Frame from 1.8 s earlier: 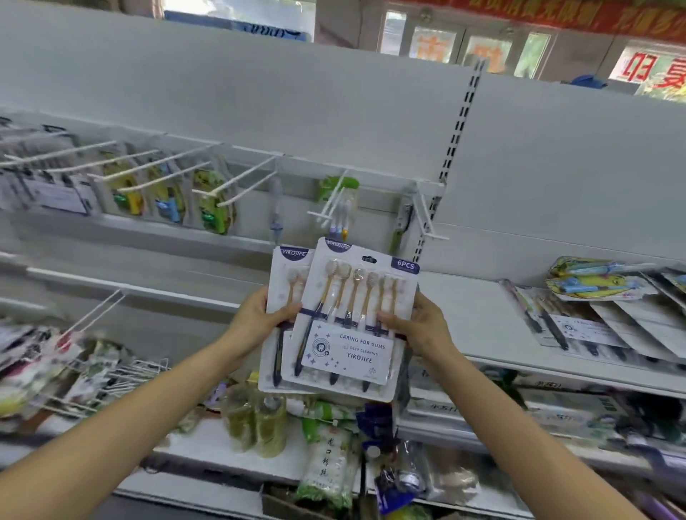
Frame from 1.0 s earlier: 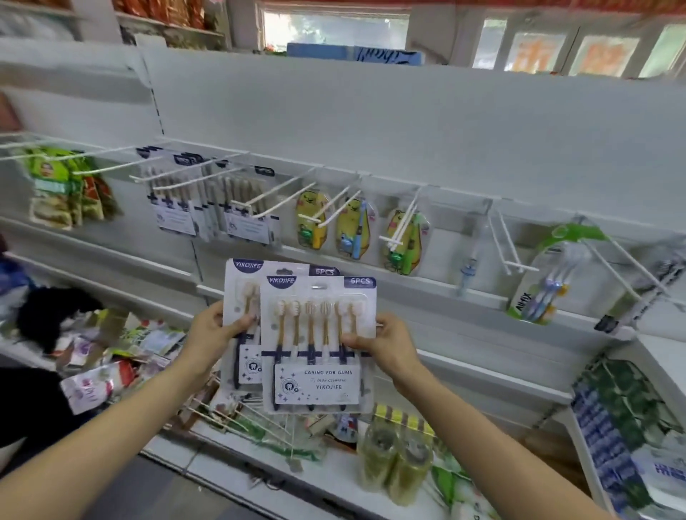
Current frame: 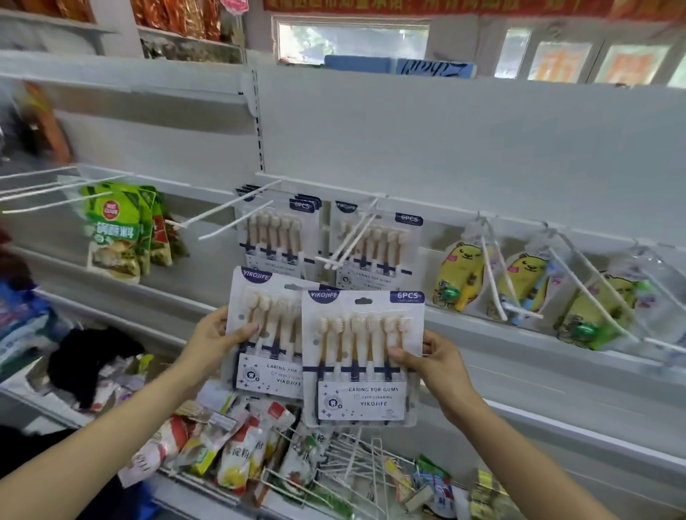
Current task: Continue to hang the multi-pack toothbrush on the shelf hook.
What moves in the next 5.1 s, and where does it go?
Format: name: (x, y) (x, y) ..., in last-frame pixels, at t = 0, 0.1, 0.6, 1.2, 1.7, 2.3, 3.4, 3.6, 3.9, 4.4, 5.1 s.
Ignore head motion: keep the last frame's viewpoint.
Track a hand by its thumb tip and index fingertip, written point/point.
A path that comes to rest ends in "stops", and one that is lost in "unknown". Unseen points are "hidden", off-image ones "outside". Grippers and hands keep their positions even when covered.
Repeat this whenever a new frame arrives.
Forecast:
white six-pack of toothbrushes: (272, 333) (224, 321) (27, 291) (88, 266) (192, 226) (127, 198) (127, 198) (127, 198) hidden hidden hidden
white six-pack of toothbrushes: (361, 357) (361, 352) (349, 348) (363, 362) (360, 377) (323, 364) (269, 302) (282, 289) (292, 270) (293, 267) (288, 252)
left hand: (256, 327)/(256, 313) (231, 320)/(233, 306) (159, 297)/(167, 279) (193, 272)/(196, 261) (244, 240)/(247, 237) (206, 252)/(221, 257) (171, 322)/(184, 296) (203, 305)/(203, 287) (233, 280)/(228, 267) (241, 275)/(237, 262) (288, 339)/(308, 312)
right hand: (389, 353)/(393, 336) (377, 349)/(380, 332) (337, 339)/(341, 323) (342, 353)/(346, 336) (332, 355)/(342, 339) (292, 346)/(299, 330) (231, 285)/(235, 276) (252, 271)/(257, 266) (273, 249)/(279, 250) (279, 248)/(284, 253) (339, 355)/(356, 321)

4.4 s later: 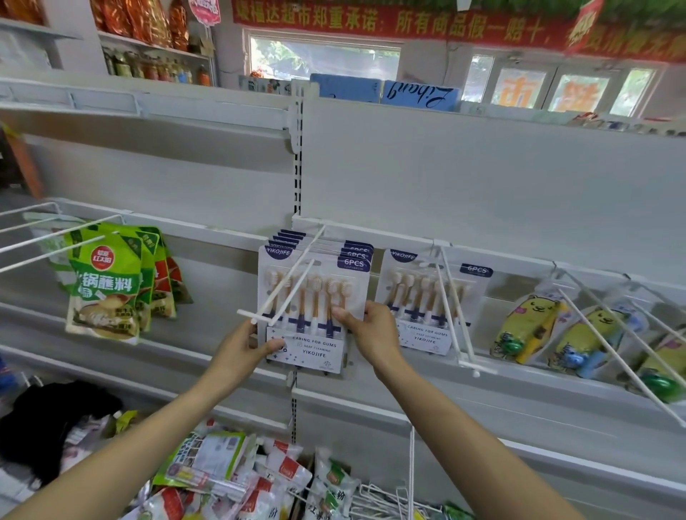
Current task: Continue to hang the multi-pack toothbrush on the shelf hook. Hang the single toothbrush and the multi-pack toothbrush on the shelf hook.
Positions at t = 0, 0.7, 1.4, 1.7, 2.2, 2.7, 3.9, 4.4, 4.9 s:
white six-pack of toothbrushes: (312, 309) (305, 292) (305, 292) hidden hidden hidden hidden hidden hidden
left hand: (287, 342)/(276, 323) (380, 439)/(391, 395) outside outside outside outside outside outside outside
right hand: (333, 308)/(336, 312) (449, 458)/(454, 406) outside outside outside outside outside outside outside

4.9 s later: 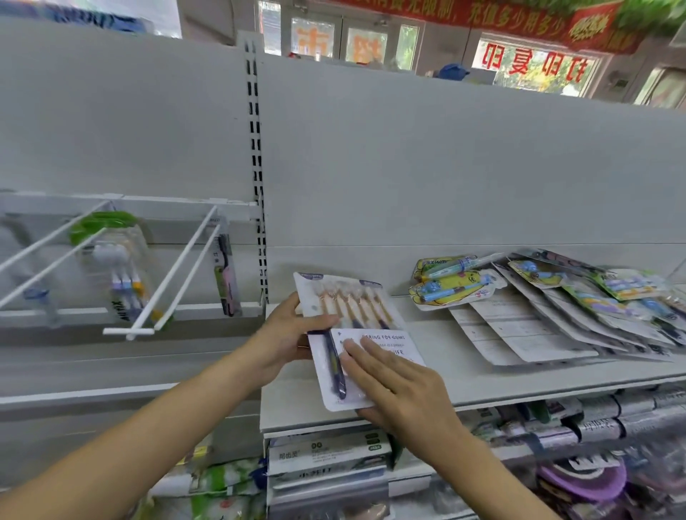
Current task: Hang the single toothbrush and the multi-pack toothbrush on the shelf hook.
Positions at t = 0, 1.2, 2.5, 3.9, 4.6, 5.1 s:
white six-pack of toothbrushes: (357, 338) (163, 399) (95, 443) (26, 469) outside outside
slim single toothbrush pack: hidden (335, 330) (229, 294) (238, 274) stops
left hand: (340, 318)/(334, 300) (125, 383)/(159, 347) (33, 460)/(81, 402) outside/(26, 432) outside/(3, 405) outside
right hand: (350, 400)/(346, 356) (339, 348)/(355, 334) (204, 303)/(214, 299) (219, 263)/(238, 254) (84, 407)/(89, 388) outside

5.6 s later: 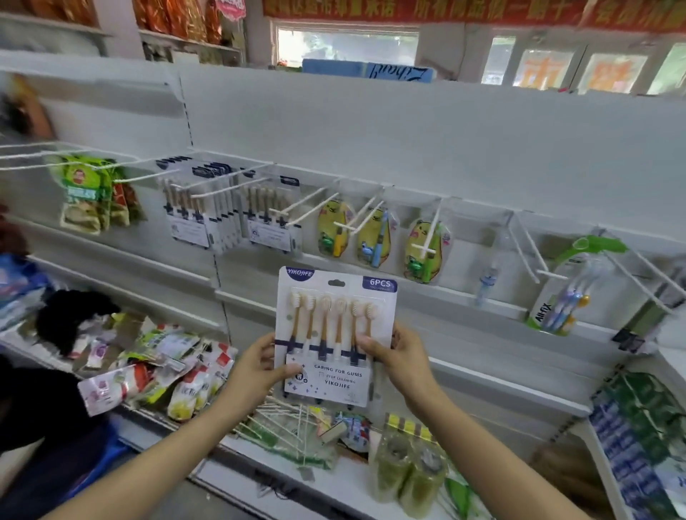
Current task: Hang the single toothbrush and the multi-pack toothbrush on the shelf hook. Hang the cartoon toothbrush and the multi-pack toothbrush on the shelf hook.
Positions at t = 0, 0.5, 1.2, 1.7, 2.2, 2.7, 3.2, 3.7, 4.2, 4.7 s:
white six-pack of toothbrushes: (333, 338) (248, 293) (163, 242) (157, 234) (198, 216) (199, 214) (196, 210) (196, 210) hidden hidden
left hand: (300, 372)/(294, 339) (214, 314)/(211, 291) (125, 260)/(123, 238) (110, 248)/(116, 231) (156, 225)/(160, 215) (156, 223)/(158, 220) (178, 245)/(195, 233) (260, 298)/(285, 280) (418, 420)/(449, 388) (597, 465)/(627, 434)
right hand: (361, 338)/(360, 329) (260, 285)/(259, 279) (162, 229)/(161, 227) (142, 218)/(143, 216) (185, 202)/(187, 203) (187, 207)/(196, 213) (212, 256)/(222, 238) (292, 324)/(311, 292) (473, 483)/(497, 424) outside

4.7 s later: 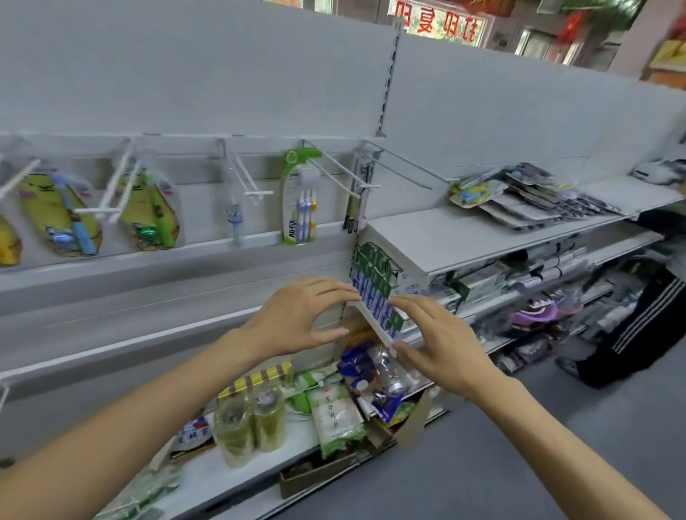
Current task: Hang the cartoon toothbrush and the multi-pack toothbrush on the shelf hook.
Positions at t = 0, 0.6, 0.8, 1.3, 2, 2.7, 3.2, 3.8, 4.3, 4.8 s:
yellow cartoon pack with blue toothbrush: (478, 194) (478, 194) (478, 194) (482, 192) (470, 187) (469, 191) (451, 192) (420, 194) (434, 217) (405, 271)
white six-pack of toothbrushes: hidden (534, 201) (534, 201) (525, 202) (528, 186) (545, 163) (492, 201) (466, 206) (488, 207) (468, 261)
left hand: (350, 329)/(359, 296) (440, 255)/(441, 234) (459, 235)/(459, 217) (490, 211)/(488, 192) (490, 201)/(477, 184) (482, 187)/(478, 179) (471, 197)/(463, 191) (464, 211)/(447, 204) (451, 219)/(438, 207) (413, 279)/(396, 273)
right hand: (393, 342)/(391, 298) (491, 254)/(489, 228) (515, 230)/(516, 208) (533, 237)/(523, 217) (550, 223)/(533, 196) (561, 190)/(557, 172) (498, 241)/(486, 224) (456, 248)/(473, 199) (485, 236)/(481, 215) (470, 268)/(473, 264)

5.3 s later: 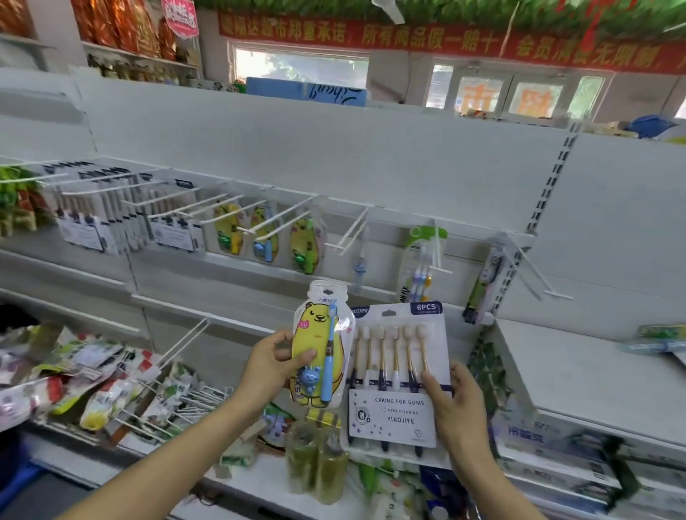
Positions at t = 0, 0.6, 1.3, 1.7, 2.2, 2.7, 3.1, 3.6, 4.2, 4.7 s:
yellow cartoon pack with blue toothbrush: (322, 345) (192, 277) (199, 264) (226, 250) (262, 231) stops
white six-pack of toothbrushes: (397, 381) (273, 320) (259, 313) (257, 318) (244, 309) (204, 308) (145, 295) (22, 262) outside (23, 220)
left hand: (315, 354)/(306, 347) (193, 285)/(192, 273) (196, 271)/(197, 257) (220, 253)/(224, 246) (255, 238)/(258, 237) (184, 241)/(208, 257) (116, 311)/(129, 293) outside/(8, 264) outside outside/(9, 222)
right hand: (424, 373)/(426, 367) (293, 327)/(297, 315) (273, 319)/(280, 304) (270, 325)/(274, 314) (259, 318)/(266, 303) (219, 316)/(227, 308) (163, 301)/(171, 289) (38, 256)/(45, 250) outside/(4, 210) (34, 219)/(43, 213)

